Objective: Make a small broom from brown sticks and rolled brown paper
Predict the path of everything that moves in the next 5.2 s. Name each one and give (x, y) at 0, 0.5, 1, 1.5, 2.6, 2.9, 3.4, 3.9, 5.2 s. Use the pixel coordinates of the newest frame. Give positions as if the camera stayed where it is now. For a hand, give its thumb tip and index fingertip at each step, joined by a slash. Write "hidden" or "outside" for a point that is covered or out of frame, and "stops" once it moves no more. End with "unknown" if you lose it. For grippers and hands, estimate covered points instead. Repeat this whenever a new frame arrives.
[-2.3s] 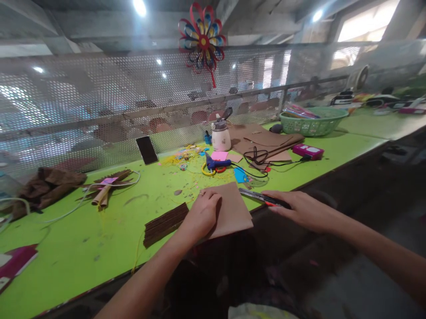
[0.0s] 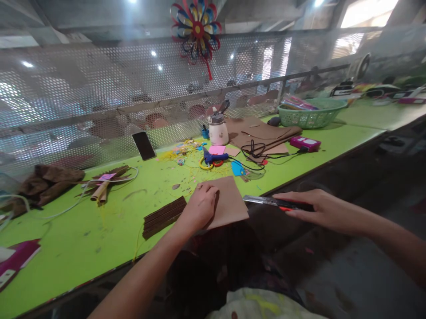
red and black utility knife: (278, 204) (272, 207) (263, 231) (271, 242) (252, 247) (238, 255) (219, 258) (215, 297) (175, 173)
left hand: (216, 193)/(221, 193) (220, 194)/(221, 195) (232, 201)/(227, 192) (232, 203)/(228, 188) (232, 203)/(229, 188) (232, 204)/(229, 188) (233, 204)/(229, 188) (232, 204)/(228, 189) (218, 193)/(216, 194)
right hand: (291, 213)/(273, 197) (284, 216)/(266, 200) (276, 226)/(258, 213) (284, 235)/(264, 218) (275, 239)/(255, 221) (261, 243)/(244, 227) (248, 245)/(232, 229) (246, 275)/(224, 256) (212, 173)/(210, 169)

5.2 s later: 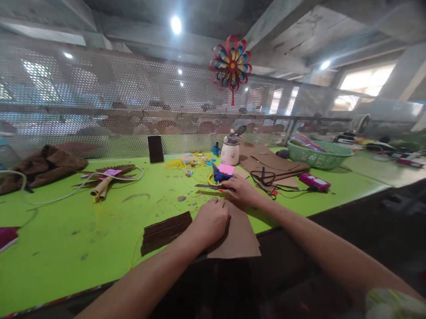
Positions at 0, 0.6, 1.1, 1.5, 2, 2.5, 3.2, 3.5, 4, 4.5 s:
red and black utility knife: (214, 187) (223, 198) (223, 198) (223, 198) (256, 150) (266, 162) stops
cut light brown paper: (234, 232) (234, 232) (234, 236) (246, 231) (248, 235) (249, 235) (224, 195) (210, 188) (209, 192) (208, 186)
left hand: (230, 215)/(226, 215) (228, 214)/(225, 214) (228, 210)/(230, 194) (225, 207)/(225, 210) (224, 216)/(227, 220) (227, 210)/(226, 216) (207, 178)/(201, 184) (194, 168)/(193, 174) (194, 175)/(195, 175) (193, 171)/(195, 173)
right hand: (225, 192)/(222, 187) (237, 214)/(238, 206) (239, 207)/(241, 206) (230, 190)/(234, 193) (262, 158)/(261, 157) (269, 163)/(270, 164) (219, 177)/(221, 178) (210, 170)/(216, 176) (212, 175)/(213, 178) (217, 168)/(225, 176)

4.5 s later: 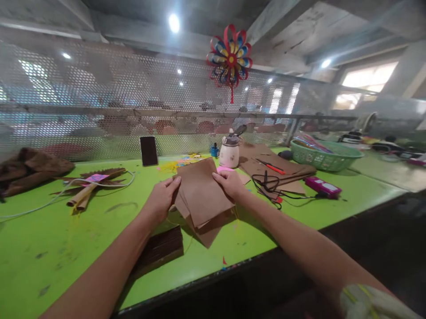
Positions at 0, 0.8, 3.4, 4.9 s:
cut light brown paper: (203, 195) (205, 201) (209, 208) (212, 169)
left hand: (184, 179)/(188, 180) (186, 183)/(188, 180) (193, 188)/(196, 187) (180, 185)/(170, 173)
right hand: (213, 174)/(222, 183) (210, 181)/(212, 185) unknown

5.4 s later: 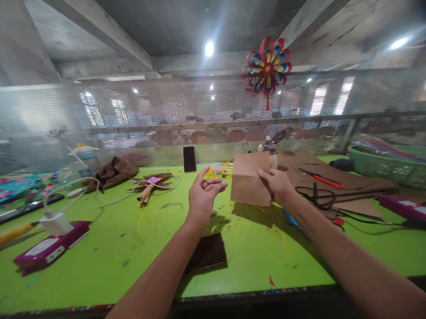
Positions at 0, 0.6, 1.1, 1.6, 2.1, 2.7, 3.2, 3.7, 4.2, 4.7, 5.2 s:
cut light brown paper: (252, 179) (245, 209) (247, 214) (251, 215) (253, 213) (248, 201) (236, 203) (237, 200) (243, 195) (241, 211) (244, 202)
dark brown stick bundle with yellow string: (207, 253) (207, 253) (207, 253) (207, 253) (207, 253) (207, 253) (207, 253) (207, 253) (207, 253) (207, 253) (197, 253)
left hand: (223, 183)/(208, 168) (225, 184)/(209, 168) (228, 189)/(217, 174) (234, 198)/(225, 182) (234, 193)/(227, 178) (231, 190)/(231, 193) (225, 191)/(225, 191) (225, 185)/(223, 185) (198, 191)/(200, 186) (201, 231)/(192, 221) (193, 264)/(196, 233)
right hand: (257, 172)/(257, 175) (243, 196)/(247, 199) (237, 192)/(235, 193) (235, 197)/(235, 205) (239, 189)/(244, 199) (241, 188)/(240, 192) (242, 187)/(247, 193) (241, 183)/(241, 191) (245, 188)/(244, 185) (240, 202)/(241, 199) (246, 192)/(244, 190)

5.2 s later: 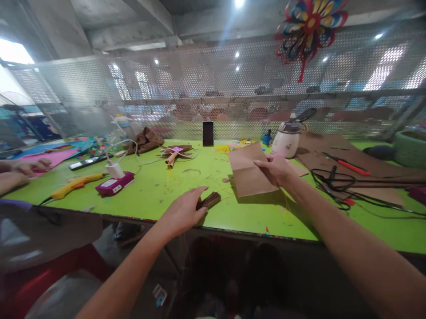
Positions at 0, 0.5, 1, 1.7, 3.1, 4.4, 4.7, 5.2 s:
cut light brown paper: (252, 171) (244, 204) (238, 187) (238, 190) (237, 188) (240, 189) (239, 188) (240, 192)
dark brown stick bundle with yellow string: (208, 202) (213, 159) (234, 153) (229, 181) (229, 192) (229, 200) (227, 203) (225, 205)
left hand: (206, 207)/(208, 189) (212, 163)/(213, 161) (232, 160)/(236, 152) (225, 182)/(230, 182) (226, 196)/(229, 199) (228, 199)/(234, 200) (224, 201)/(228, 204) (223, 203)/(223, 207)
right hand: (255, 163)/(254, 161) (242, 187)/(236, 181) (239, 177)/(238, 165) (243, 178)/(248, 182) (253, 199)/(248, 203) (255, 203)/(257, 210) (254, 203)/(252, 208) (259, 210)/(255, 212)

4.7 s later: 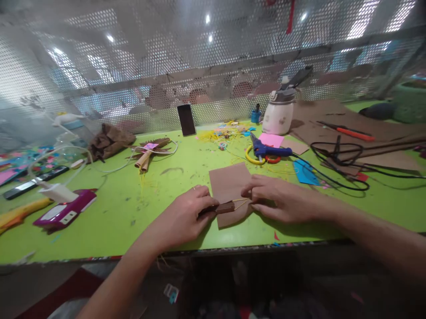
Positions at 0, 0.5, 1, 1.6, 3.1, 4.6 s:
dark brown stick bundle with yellow string: (220, 208) (217, 213) (222, 206) (223, 197) (217, 208) (215, 208)
blue hot glue gun: (268, 151) (268, 151) (268, 151) (260, 149) (264, 156) (269, 167)
left hand: (215, 212)/(221, 212) (214, 216)/(216, 217) (218, 210)/(221, 207) (222, 205)/(220, 203) (209, 213)/(217, 208) (212, 212)/(219, 206)
right hand: (255, 207)/(252, 212) (262, 215)/(257, 219) (266, 235)/(258, 229) (269, 152)/(264, 150) (269, 156)/(268, 175) (278, 165)/(273, 183)

